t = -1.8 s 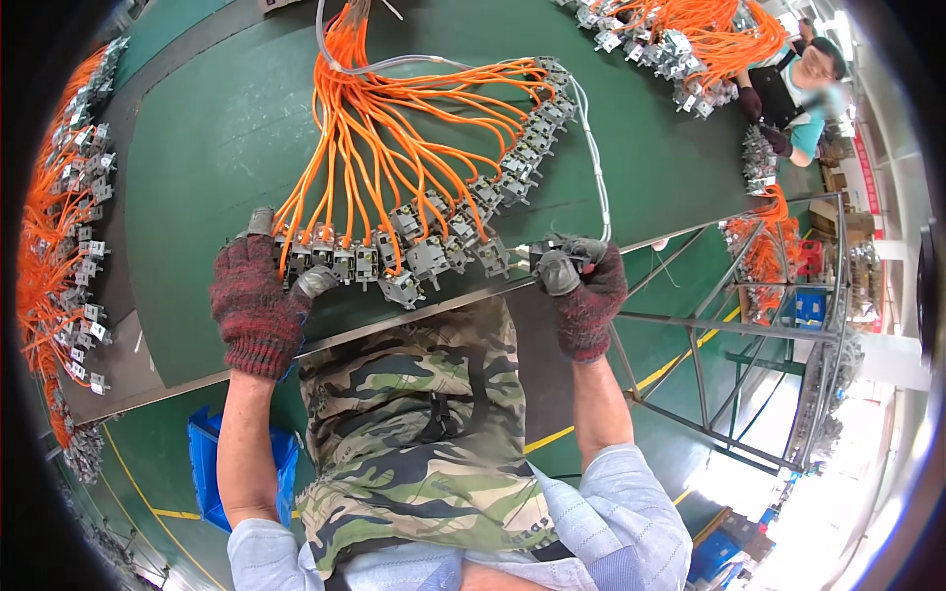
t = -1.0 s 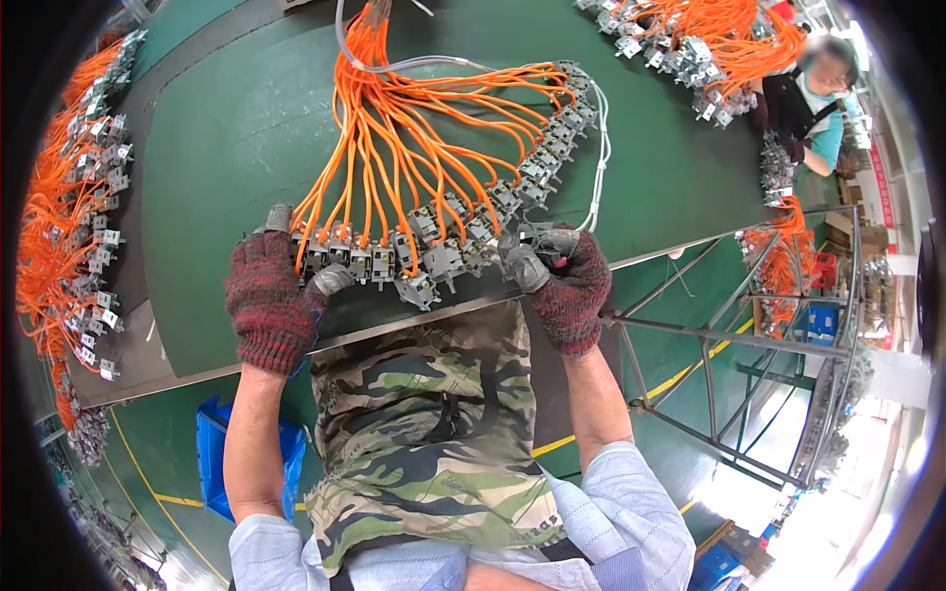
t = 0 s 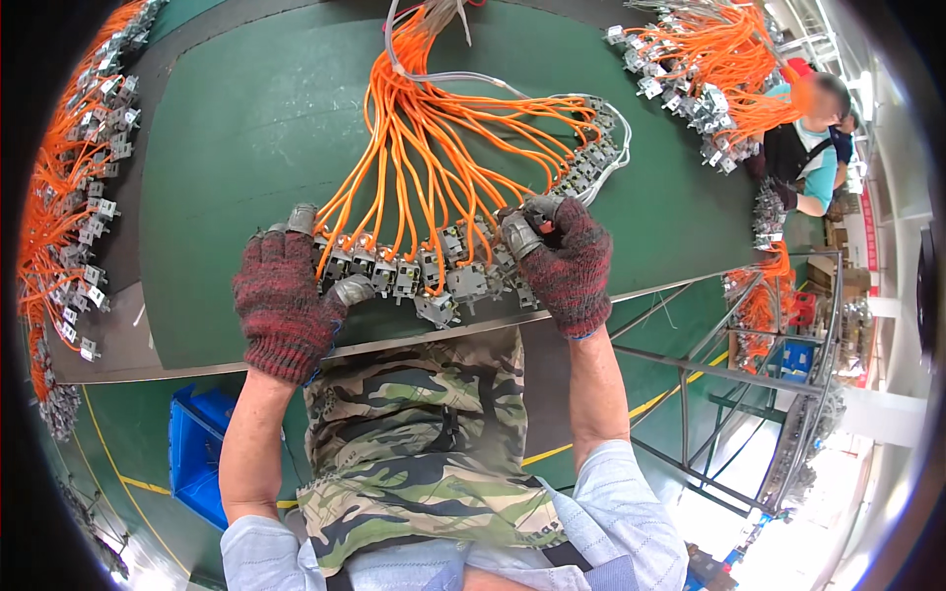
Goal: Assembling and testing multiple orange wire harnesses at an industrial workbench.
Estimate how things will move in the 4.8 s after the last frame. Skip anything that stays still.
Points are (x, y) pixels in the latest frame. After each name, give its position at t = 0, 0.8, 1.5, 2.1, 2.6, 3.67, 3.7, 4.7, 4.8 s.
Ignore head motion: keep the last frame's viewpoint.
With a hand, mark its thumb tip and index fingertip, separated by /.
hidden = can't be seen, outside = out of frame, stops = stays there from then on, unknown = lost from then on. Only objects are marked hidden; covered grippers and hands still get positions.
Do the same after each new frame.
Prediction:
test probe plug with white cable: (529, 222) (529, 219) (513, 235) (556, 276) (535, 274) (517, 264) (512, 266) (488, 277) (501, 289)
right hand: (515, 222)/(527, 209) (513, 224)/(524, 208) (492, 237)/(506, 221) (547, 267)/(563, 259) (529, 271)/(544, 265) (501, 275)/(521, 253) (496, 276)/(515, 253) (474, 287)/(485, 260) (489, 297)/(505, 270)

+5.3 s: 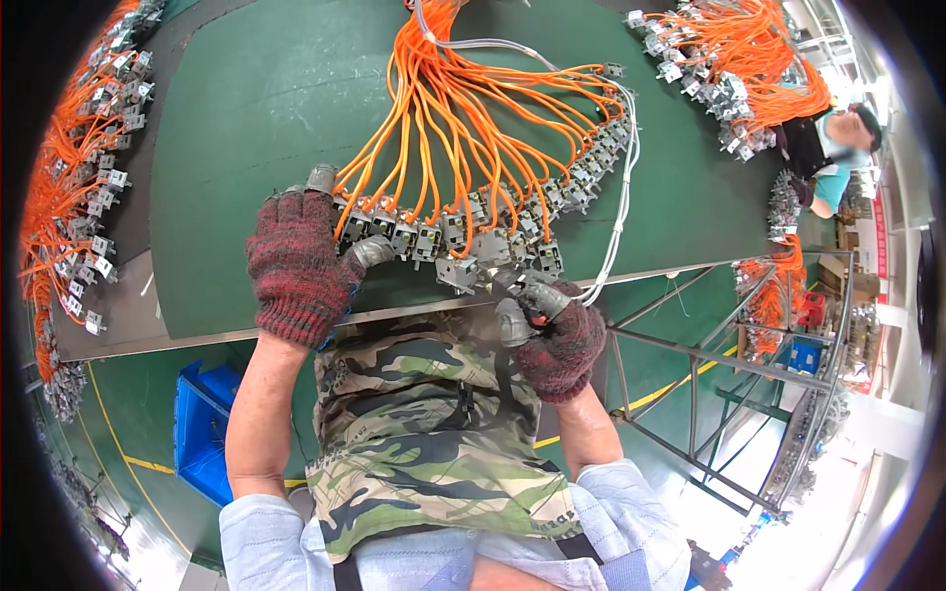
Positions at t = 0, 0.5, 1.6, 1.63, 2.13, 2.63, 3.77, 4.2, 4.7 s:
orange wire harness bundle with metal connectors: (466, 130) (464, 127) (460, 124) (459, 124) (455, 121) (511, 103) (514, 101) stops
test probe plug with white cable: (520, 295) (517, 291) (485, 269) (484, 269) (485, 269) (611, 225) (592, 225) (570, 228) (572, 231)
left hand: (369, 243)/(320, 178) (378, 248)/(322, 173) (380, 250)/(325, 173) (380, 250)/(325, 173) (314, 287)/(297, 192) (461, 281)/(455, 197) (476, 283)/(464, 198) (479, 281)/(464, 198) (488, 280)/(473, 199)
right hand: (505, 312)/(517, 287) (498, 312)/(506, 283) (454, 275)/(472, 254) (454, 275)/(471, 254) (457, 271)/(477, 245) (604, 228)/(619, 218) (578, 236)/(595, 221) (559, 243)/(575, 227) (563, 244)/(581, 226)

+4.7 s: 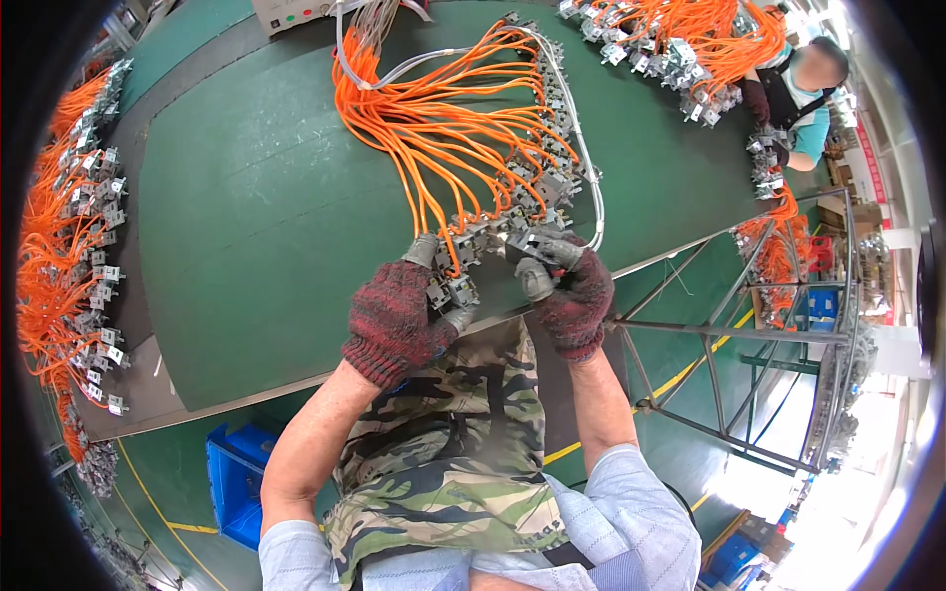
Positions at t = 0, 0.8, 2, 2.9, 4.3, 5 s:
test probe plug with white cable: (528, 250) (527, 252) (503, 258) (522, 288) (562, 239) (479, 282)
left hand: (460, 313)/(427, 239) (466, 310)/(436, 240) (462, 311)/(428, 236) (467, 309)/(430, 233) (446, 310)/(411, 256) (443, 311)/(416, 259)
right hand: (522, 264)/(535, 244) (517, 273)/(533, 249) (494, 266)/(503, 248) (519, 293)/(529, 277) (536, 255)/(561, 224) (461, 291)/(468, 263)

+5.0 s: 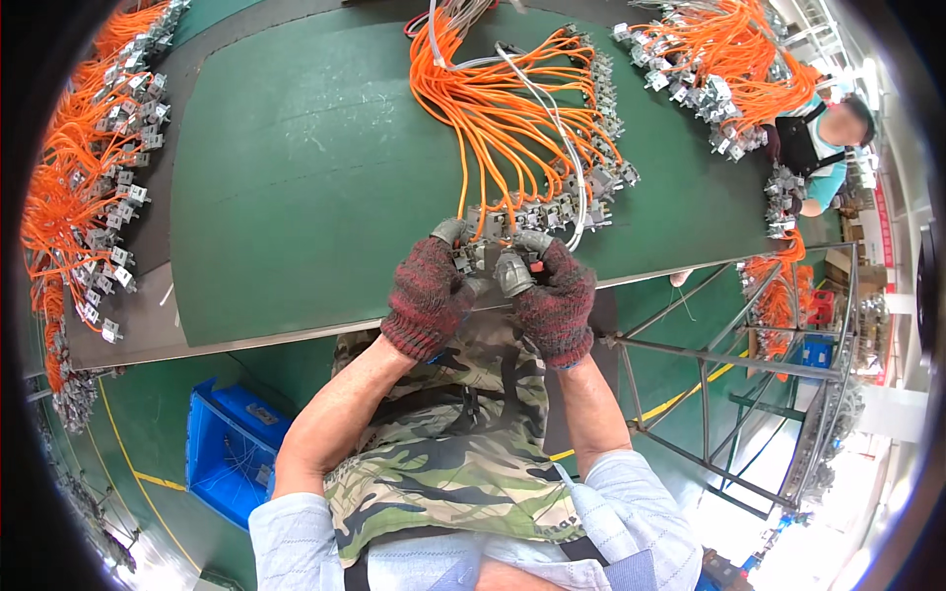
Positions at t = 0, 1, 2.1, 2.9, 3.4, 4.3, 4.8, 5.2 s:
orange wire harness bundle with metal connectors: (506, 118) (511, 113) (486, 90) (559, 55) (777, 188) (748, 175) (777, 122) hidden
test probe plug with white cable: (517, 259) (517, 239) (194, 269) (212, 285) (205, 284) (192, 283) (178, 300) (184, 293)
left hand: (476, 284)/(460, 229) (475, 267)/(453, 217) (474, 304)/(468, 272) (368, 187)/(353, 160) (330, 180)/(332, 170) (234, 328)/(218, 323) (227, 203)/(217, 200) (128, 103)/(78, 125)
right hand: (502, 262)/(511, 238) (507, 245)/(512, 226) (273, 234)/(250, 193) (502, 34)/(507, 23) (811, 147)/(801, 142) (774, 124)/(774, 116) (627, 22)/(617, 5) (230, 42)/(229, 11)

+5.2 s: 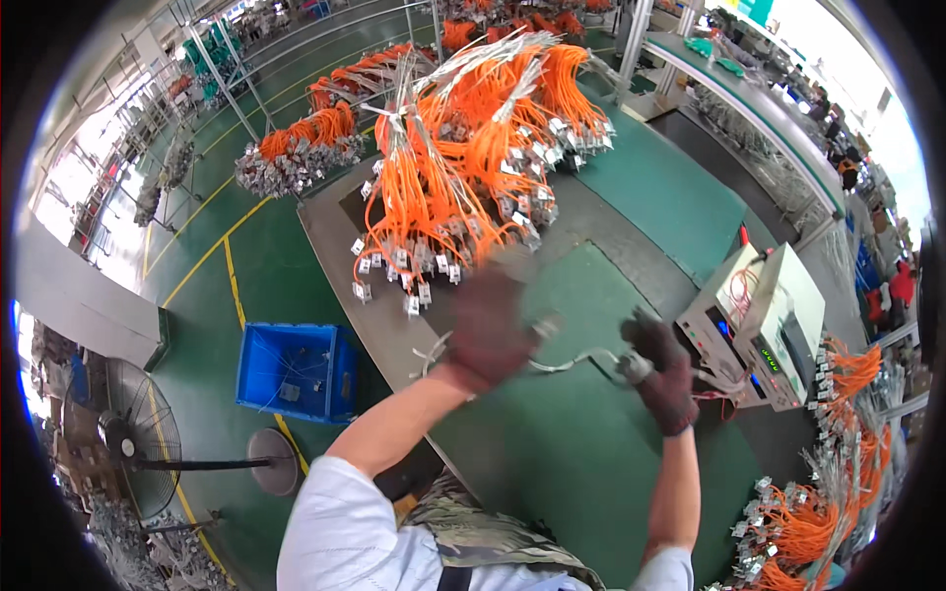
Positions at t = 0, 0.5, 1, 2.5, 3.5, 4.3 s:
orange wire harness bundle with metal connectors: (406, 207) (399, 190) (404, 254) (688, 462) (783, 579) (726, 571)
left hand: (545, 314)/(507, 258) (400, 158)/(410, 156) (415, 253)/(407, 231) (618, 491)/(645, 413) (625, 507)/(656, 465) (679, 516)/(707, 500)
right hand: (613, 362)/(632, 314) (414, 205)/(426, 184) (382, 327)/(408, 275) (764, 447)/(750, 408) unknown

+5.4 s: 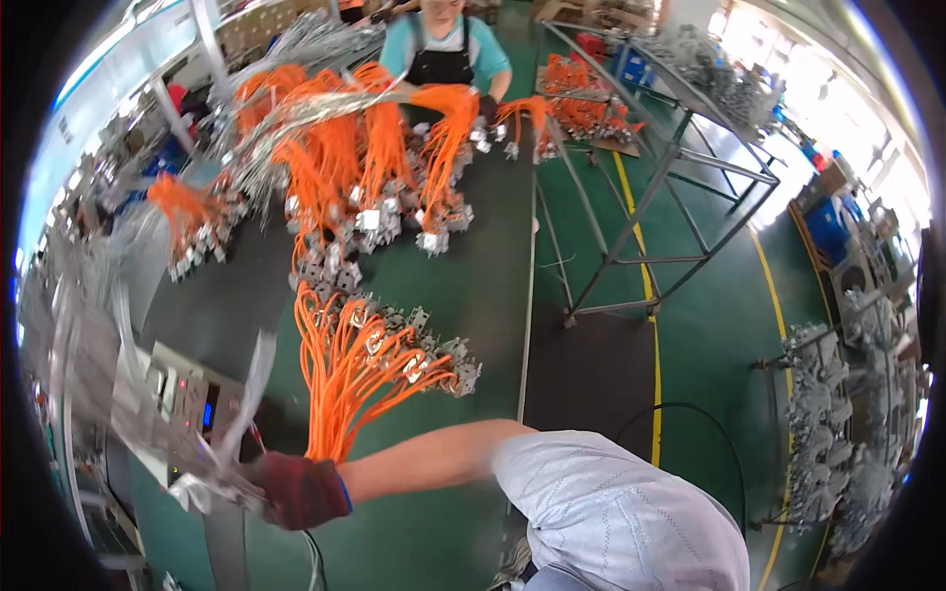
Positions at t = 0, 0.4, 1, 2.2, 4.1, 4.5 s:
orange wire harness bundle with metal connectors: (347, 384) (359, 453) (376, 440) (361, 445) (372, 482) (368, 468)
left hand: outside (354, 557)/(301, 557) (324, 478)/(314, 476) (289, 456)/(276, 451) (475, 539)/(443, 527) (482, 539)/(448, 537)
right hand: (260, 508)/(228, 498) (344, 561)/(324, 554) (341, 548)/(318, 539) (500, 503)/(467, 478) (501, 523)/(477, 514) (498, 521)/(482, 513)

